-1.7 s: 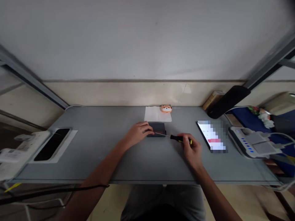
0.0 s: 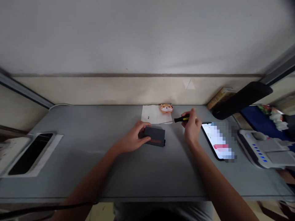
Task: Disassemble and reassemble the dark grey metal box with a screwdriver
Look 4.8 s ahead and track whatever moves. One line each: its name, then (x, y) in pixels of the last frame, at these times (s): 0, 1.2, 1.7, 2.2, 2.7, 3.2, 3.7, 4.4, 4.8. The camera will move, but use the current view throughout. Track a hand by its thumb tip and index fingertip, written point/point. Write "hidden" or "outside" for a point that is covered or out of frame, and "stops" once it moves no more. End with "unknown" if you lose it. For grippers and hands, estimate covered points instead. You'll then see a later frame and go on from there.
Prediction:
black and yellow screwdriver: (180, 119) (169, 133) (171, 132) (171, 132) (175, 128) (181, 124) (185, 122) (182, 132) (181, 134)
dark grey metal box base: (153, 137) (146, 142) (148, 143) (148, 142) (149, 141) (146, 141) (146, 141) (153, 139) (157, 137)
dark grey metal box cover: (154, 136) (147, 141) (149, 142) (149, 141) (150, 140) (146, 139) (146, 139) (154, 138) (159, 136)
left hand: (148, 136)/(150, 128) (146, 132)/(151, 132) (149, 138)/(154, 137) (149, 138)/(155, 139) (157, 143)/(158, 142) (147, 120)/(147, 122) (145, 129)/(146, 124) (149, 147)/(155, 130) (154, 146)/(157, 128)
right hand: (193, 107)/(181, 117) (172, 117)/(170, 130) (173, 115)/(171, 129) (173, 114)/(171, 129) (182, 111)/(176, 125) (192, 107)/(183, 120) (197, 106)/(187, 118) (185, 119)/(181, 132) (191, 123)/(181, 135)

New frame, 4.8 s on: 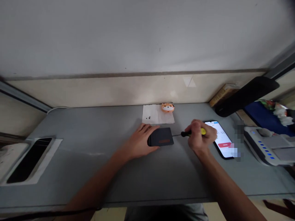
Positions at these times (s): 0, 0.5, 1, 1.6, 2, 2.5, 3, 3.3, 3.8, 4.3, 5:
black and yellow screwdriver: (186, 134) (170, 136) (185, 129) (173, 135) (172, 133) (182, 123) (189, 119) (193, 118) (191, 119) stops
dark grey metal box base: (159, 138) (153, 137) (155, 137) (155, 137) (156, 138) (157, 138) (157, 138) (158, 137) (155, 135) (158, 137) (155, 137)
dark grey metal box cover: (161, 136) (165, 136) (178, 135) stops
green circuit board: hidden (157, 137) (157, 137) (157, 137) (157, 137) (157, 137) (157, 137) (167, 140) (161, 137) (175, 160) (167, 157)
left hand: (157, 147)/(160, 128) (151, 145)/(159, 127) (150, 145)/(157, 127) (151, 147)/(157, 128) (153, 148)/(154, 140) (153, 130)/(151, 132) (163, 116)/(162, 116) (163, 136)/(164, 126) (159, 141)/(162, 126) (174, 168)/(180, 156) (148, 136)/(149, 137)
right hand: (196, 122)/(186, 134) (172, 128)/(167, 139) (196, 115)/(185, 128) (177, 123)/(170, 135) (178, 121)/(170, 133) (197, 108)/(186, 119) (202, 109)/(193, 116) (207, 110)/(198, 115) (205, 112)/(198, 115) (204, 111)/(197, 116) (205, 113)/(196, 118)

